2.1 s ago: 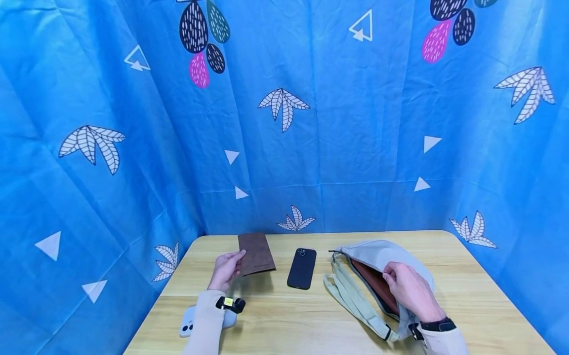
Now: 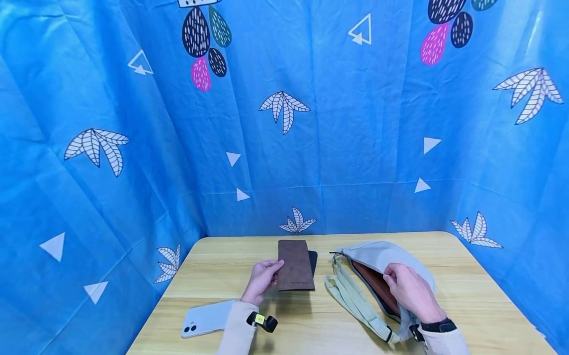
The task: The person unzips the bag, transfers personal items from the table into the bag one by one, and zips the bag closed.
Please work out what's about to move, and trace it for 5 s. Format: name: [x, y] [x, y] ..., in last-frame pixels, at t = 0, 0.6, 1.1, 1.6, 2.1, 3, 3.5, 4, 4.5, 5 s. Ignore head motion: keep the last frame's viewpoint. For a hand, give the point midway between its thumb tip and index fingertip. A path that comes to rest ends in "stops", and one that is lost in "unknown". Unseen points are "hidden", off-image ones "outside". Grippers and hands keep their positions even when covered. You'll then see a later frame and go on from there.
brown leather wallet: [295, 265] [310, 274] [322, 280] [329, 285] [335, 288] [343, 291] [347, 290] [353, 290] [357, 289] [362, 290]
left hand: [280, 264] [296, 271] [308, 277] [315, 281] [321, 285] [328, 288] [332, 289] [338, 287] [341, 287] [346, 287]

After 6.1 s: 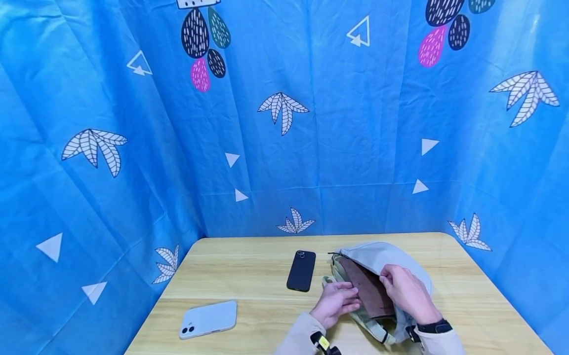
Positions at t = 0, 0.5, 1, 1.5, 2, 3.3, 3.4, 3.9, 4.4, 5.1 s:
left hand: [355, 290] [360, 293] [362, 289] [363, 287] [365, 287] [370, 289] [371, 290] [375, 291] [374, 292] [367, 291]

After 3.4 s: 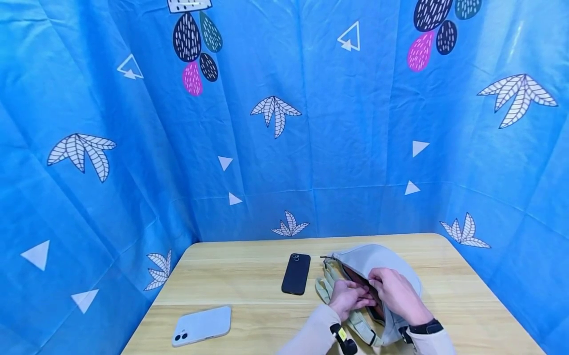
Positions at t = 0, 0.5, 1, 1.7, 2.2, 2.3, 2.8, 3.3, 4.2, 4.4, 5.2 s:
left hand: [365, 291] [369, 292] [369, 293] [361, 292] [335, 283] [327, 279] [298, 269] [287, 269] [289, 275] stops

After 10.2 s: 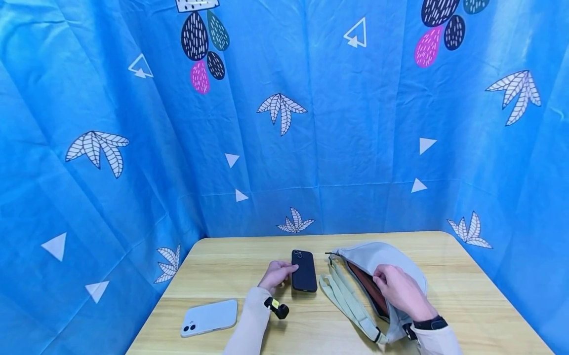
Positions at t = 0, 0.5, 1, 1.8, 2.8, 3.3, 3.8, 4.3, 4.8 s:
black smartphone: [304, 270] [305, 270] [307, 273] [310, 272] [318, 274] [321, 273] [323, 274] [327, 275] [332, 277]
left hand: [293, 269] [294, 269] [295, 271] [299, 269] [307, 270] [310, 271] [313, 272] [317, 273] [321, 274]

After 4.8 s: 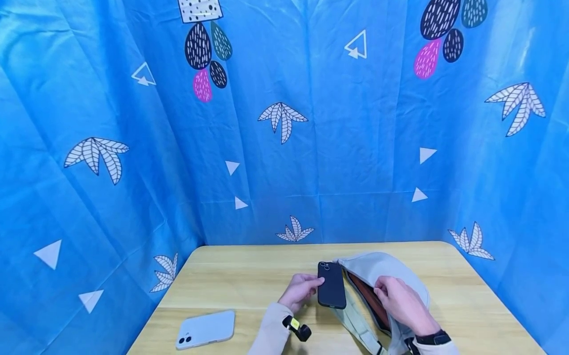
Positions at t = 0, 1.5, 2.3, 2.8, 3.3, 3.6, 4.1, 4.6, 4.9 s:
black smartphone: [332, 285] [344, 292] [353, 294] [358, 293] [361, 293] [363, 294] stops
left hand: [320, 281] [333, 291] [341, 292] [346, 292] [350, 291] [354, 293] [359, 296] stops

